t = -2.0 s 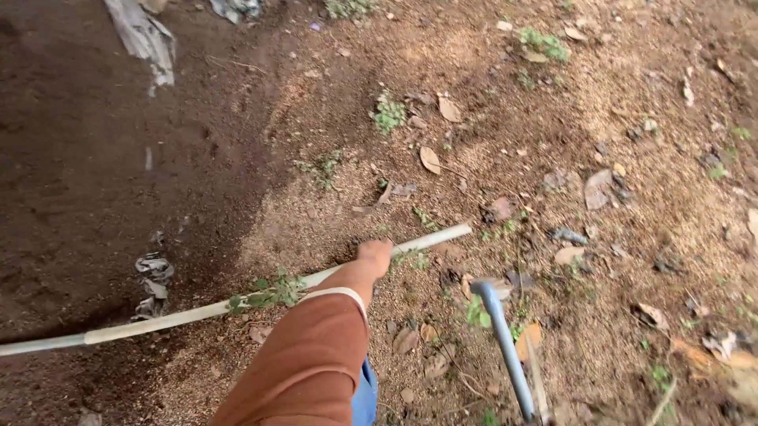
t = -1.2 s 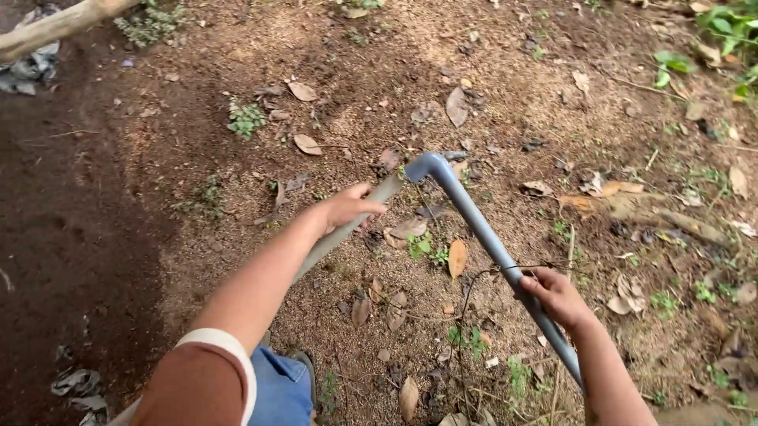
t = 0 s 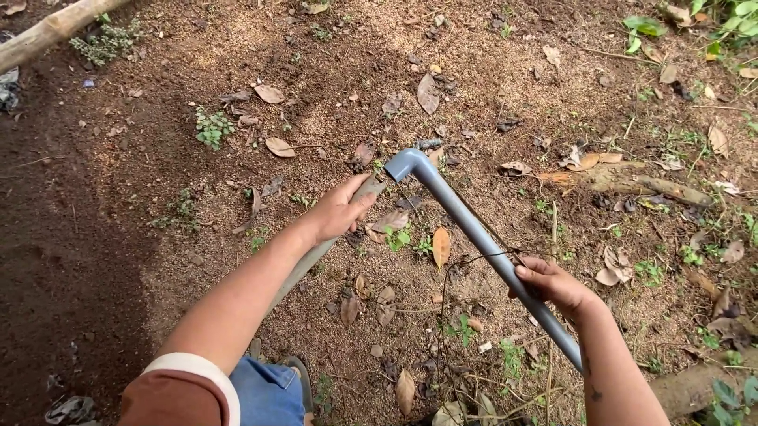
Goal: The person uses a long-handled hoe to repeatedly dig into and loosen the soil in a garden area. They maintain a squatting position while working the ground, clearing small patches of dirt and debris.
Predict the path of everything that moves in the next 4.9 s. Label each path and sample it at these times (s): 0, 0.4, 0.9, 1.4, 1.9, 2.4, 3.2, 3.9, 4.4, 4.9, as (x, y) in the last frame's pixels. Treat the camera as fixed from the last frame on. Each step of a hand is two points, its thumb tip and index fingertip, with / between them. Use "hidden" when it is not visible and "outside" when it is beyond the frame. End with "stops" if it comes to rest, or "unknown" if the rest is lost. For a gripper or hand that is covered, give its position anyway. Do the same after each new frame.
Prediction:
long off-white hose: (302, 267) (304, 271) (304, 275) (287, 281) (392, 257) (229, 399) (235, 321) (229, 324) (220, 335) (225, 327)
blue-grey PVC pipe with elbow: (491, 251) (494, 261) (499, 265) (481, 267) (482, 291) stops
black-handled machete: (488, 228) (496, 244) (481, 245) (468, 245) (475, 247) (497, 231) (438, 256) (495, 262) (668, 287) (497, 257)
left hand: (371, 194)/(368, 180) (377, 197)/(373, 179) (381, 201)/(377, 186) (359, 204)/(368, 192) (403, 273)/(402, 219) (402, 236)/(383, 240) (361, 183)/(366, 213) (360, 185)/(364, 218) (359, 189)/(363, 222) (355, 184)/(356, 221)
right hand: (512, 274)/(507, 283) (511, 279)/(505, 288) (518, 279)/(515, 291) (483, 284)/(490, 278) (484, 274)/(481, 262) (485, 245)/(479, 237) (426, 269)/(426, 248) (498, 282)/(497, 271) (632, 289)/(624, 273) (493, 283)/(492, 258)

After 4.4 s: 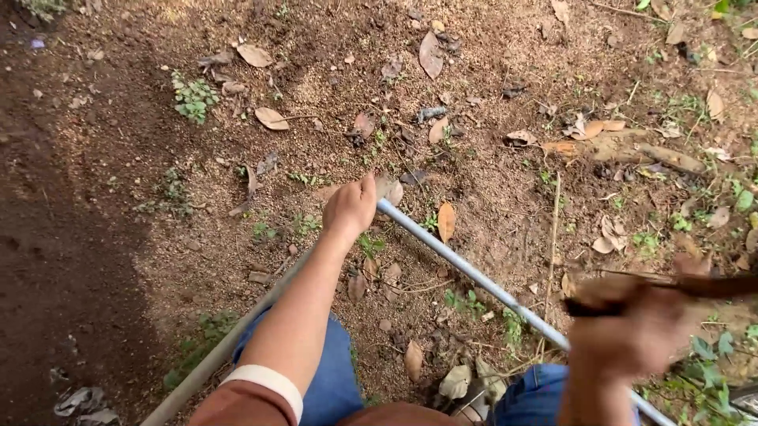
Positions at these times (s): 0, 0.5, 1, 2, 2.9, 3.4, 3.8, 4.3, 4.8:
black-handled machete: (699, 286) (515, 244) (407, 213) (421, 230) (416, 227) (415, 224) (410, 222) (415, 227) (411, 222)
left hand: (370, 173)/(374, 208) (368, 170)/(367, 208) (371, 186)/(370, 206) (368, 185)/(373, 208) (373, 189)/(381, 211) (373, 191)/(380, 213) (369, 189)/(377, 212) (372, 190)/(378, 214) (374, 192)/(379, 214)
right hand: (661, 286)/(654, 270) (511, 271)/(509, 244) (452, 266)/(439, 248) (468, 289)/(459, 280) (467, 284)/(454, 269) (462, 283)/(451, 274) (461, 280)/(447, 265) stops

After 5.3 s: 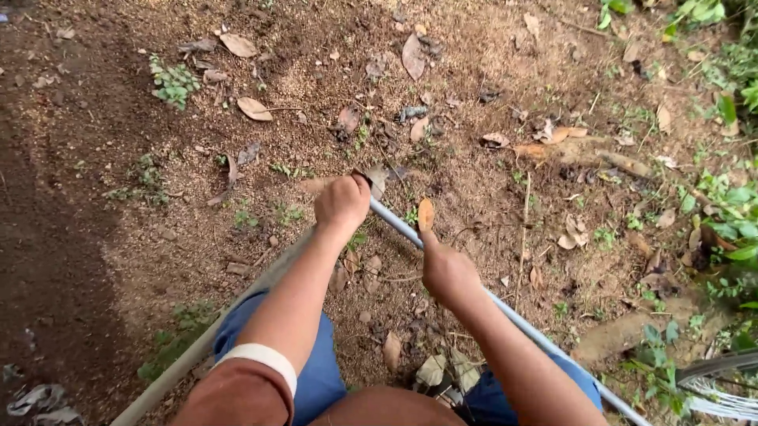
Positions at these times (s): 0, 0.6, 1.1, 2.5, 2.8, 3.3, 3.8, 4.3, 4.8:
long off-white hose: (213, 331) (252, 291) (267, 281) (256, 295) (131, 418) (144, 412) (159, 393) (211, 351) (210, 350)
black-handled machete: (392, 213) (370, 195) (369, 192) (378, 205) (409, 207) (407, 181) (442, 175) (414, 222) (397, 221)
right hand: (432, 261)/(419, 251) (406, 243)/(397, 233) (406, 234)/(395, 231) (406, 248)/(403, 231) (422, 264)/(433, 238) (441, 236)/(437, 214) (447, 258)/(448, 241) (433, 270)/(424, 257) (434, 267)/(421, 268)

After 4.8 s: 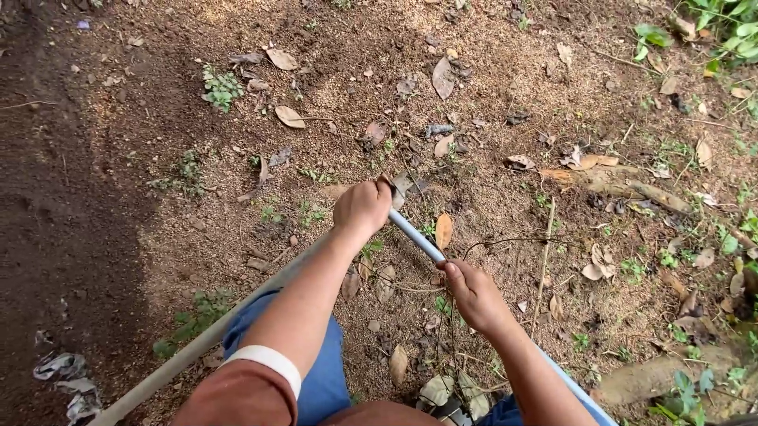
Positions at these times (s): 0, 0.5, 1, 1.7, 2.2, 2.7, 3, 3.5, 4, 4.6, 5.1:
long off-white hose: (225, 324) (162, 376) (138, 386) (251, 301) (278, 279) (284, 267) (287, 263) (286, 264) (256, 291) (229, 318) (224, 319)
black-handled machete: (415, 222) (417, 212) (419, 191) (411, 223) (396, 206) (395, 207) (407, 215) (407, 217) (404, 218) (391, 208) (393, 212)
right hand: (447, 269)/(434, 271) (445, 249)/(437, 265) (450, 240)/(443, 258) (440, 259)/(437, 271) (410, 240)/(412, 253) (411, 246)/(414, 257) (433, 263)/(431, 277) (428, 259)/(428, 267) (427, 259)/(426, 271) (410, 243)/(413, 260) (412, 245)/(415, 259)

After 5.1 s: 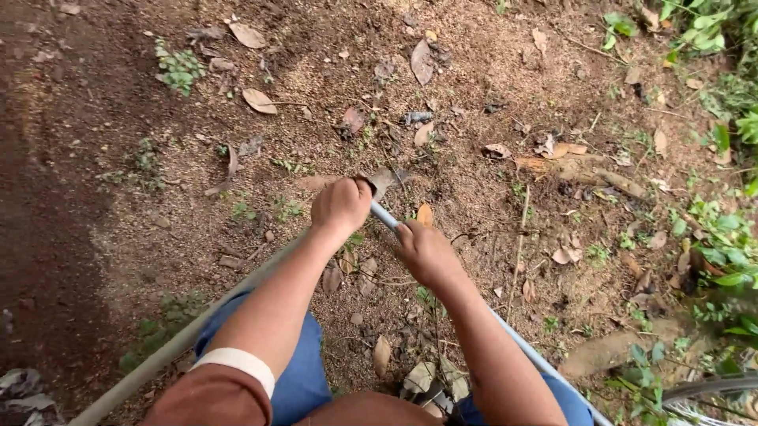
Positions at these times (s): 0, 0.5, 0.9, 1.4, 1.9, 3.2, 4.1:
long off-white hose: (201, 324) (203, 319) (202, 320) (206, 324) (204, 323) (124, 392) (199, 322)
black-handled machete: (379, 204) (383, 203) (379, 199) (379, 203) (383, 206) (413, 193) (378, 181)
left hand: (362, 184)/(366, 208) (367, 185)/(368, 208) (364, 186)/(364, 207) (369, 184)/(366, 208) (366, 183)/(368, 209) (366, 185)/(367, 213) (371, 211)/(367, 214)
right hand: (399, 237)/(402, 250) (406, 241)/(405, 254) (395, 237)/(398, 251) (398, 241)/(400, 255) (407, 249)/(410, 262) (434, 242)/(440, 261) (426, 260)/(416, 271)

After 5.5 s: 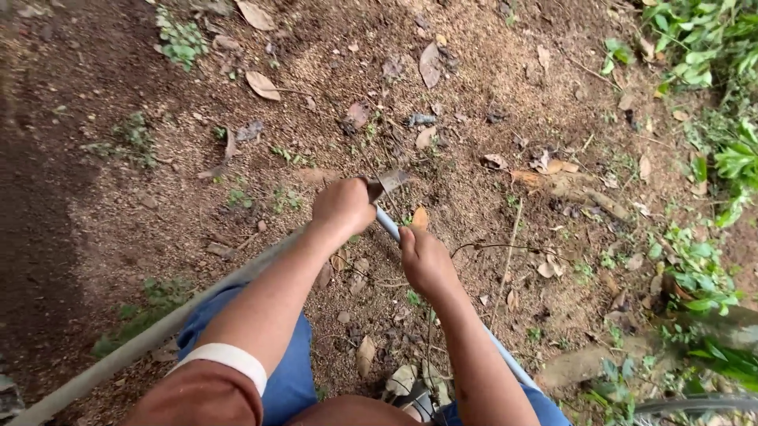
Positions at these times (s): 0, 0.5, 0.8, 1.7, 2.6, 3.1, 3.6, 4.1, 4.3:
long off-white hose: (178, 317) (197, 304) (206, 285) (123, 360) (183, 319) (189, 314) (183, 316) (184, 320) (176, 320)
black-handled machete: (379, 178) (400, 174) (380, 187) (415, 191) (373, 172) (401, 189) (399, 180) (400, 185) (402, 203)
right hand: (401, 238)/(398, 257) (402, 232)/(398, 253) (421, 251)/(416, 268) (441, 245)/(426, 272) (414, 249)/(398, 265) (410, 252)/(402, 272) (398, 240)/(396, 259) (401, 242)/(397, 259) (421, 268)/(412, 287)

